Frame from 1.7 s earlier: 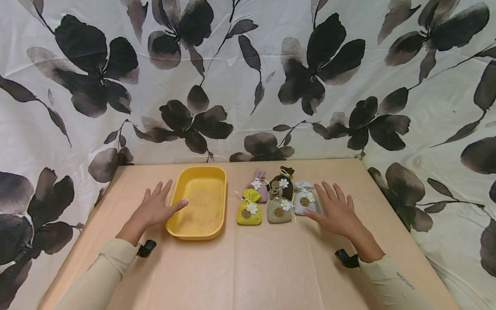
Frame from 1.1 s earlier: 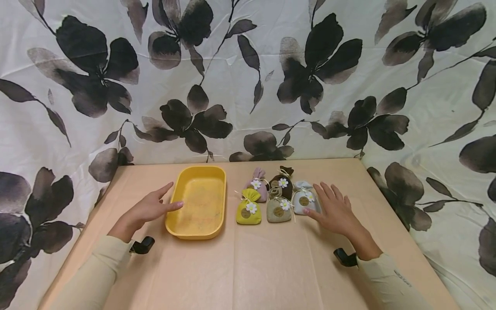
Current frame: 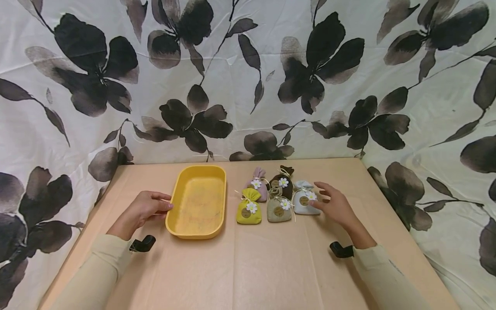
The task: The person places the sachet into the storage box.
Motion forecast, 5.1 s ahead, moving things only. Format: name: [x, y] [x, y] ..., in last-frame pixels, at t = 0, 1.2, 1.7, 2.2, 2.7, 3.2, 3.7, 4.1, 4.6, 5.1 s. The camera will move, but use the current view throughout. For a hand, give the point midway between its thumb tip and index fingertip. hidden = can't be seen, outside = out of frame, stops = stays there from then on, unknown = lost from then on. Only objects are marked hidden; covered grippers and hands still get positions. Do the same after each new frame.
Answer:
pale blue sachet: [305, 201] [305, 201] [307, 200] [307, 195] [301, 190] [294, 187] [288, 182] [282, 179] [273, 175] [265, 170]
right hand: [319, 192] [316, 198] [317, 196] [318, 192] [314, 188] [306, 184] [300, 180] [293, 176] [284, 171] [277, 168]

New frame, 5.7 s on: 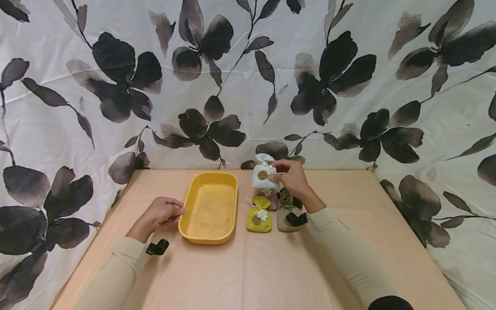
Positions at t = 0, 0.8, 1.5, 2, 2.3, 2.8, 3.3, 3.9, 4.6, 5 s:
pale blue sachet: [264, 174] [245, 169] [230, 169] [218, 169] [212, 169] [207, 170] [206, 175] [208, 182] stops
right hand: [275, 173] [256, 168] [240, 168] [228, 168] [222, 168] [217, 169] [216, 174] [222, 171] [260, 172] [283, 181]

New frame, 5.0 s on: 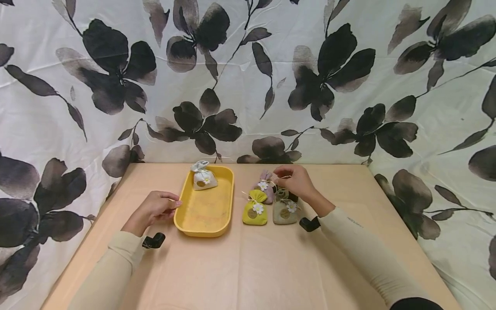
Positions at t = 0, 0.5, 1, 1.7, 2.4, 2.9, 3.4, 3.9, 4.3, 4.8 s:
gray-beige sachet: [285, 211] [285, 211] [285, 211] [285, 209] [283, 203] [281, 197] [269, 195] [261, 192] [253, 189] [245, 184]
right hand: [280, 177] [298, 194] [295, 208] [294, 209] [293, 202] [288, 197] [281, 195] [272, 190] [264, 188] [255, 184]

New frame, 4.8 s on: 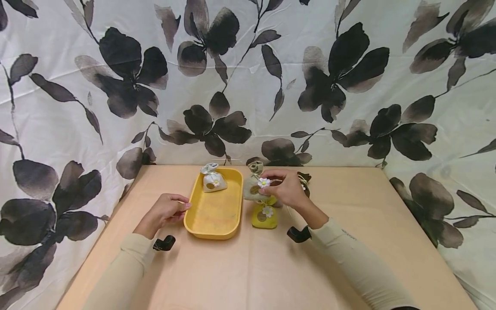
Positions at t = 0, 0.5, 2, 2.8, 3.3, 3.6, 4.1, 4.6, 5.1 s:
gray-beige sachet: [255, 185] [248, 183] [230, 179] [222, 178] [216, 178] [213, 178] [210, 180] [208, 183] [209, 192]
right hand: [265, 185] [258, 183] [241, 178] [231, 176] [226, 177] [223, 176] [218, 179] [216, 183] [218, 184]

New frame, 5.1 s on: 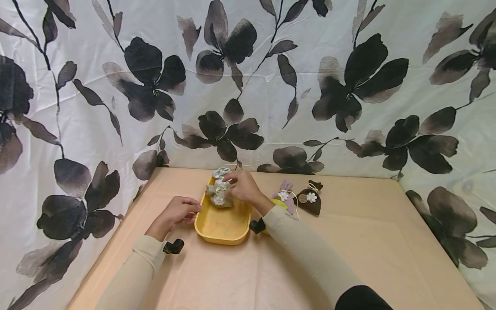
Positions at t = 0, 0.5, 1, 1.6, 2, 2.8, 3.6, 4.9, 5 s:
yellow sachet: [277, 207] [277, 207] [277, 207] [277, 207] [279, 221] [284, 217] [276, 205] [240, 189] [238, 188]
right hand: [230, 188] [246, 185] [273, 197] [286, 219] [284, 221] [287, 218] [282, 204] [257, 188] [255, 186]

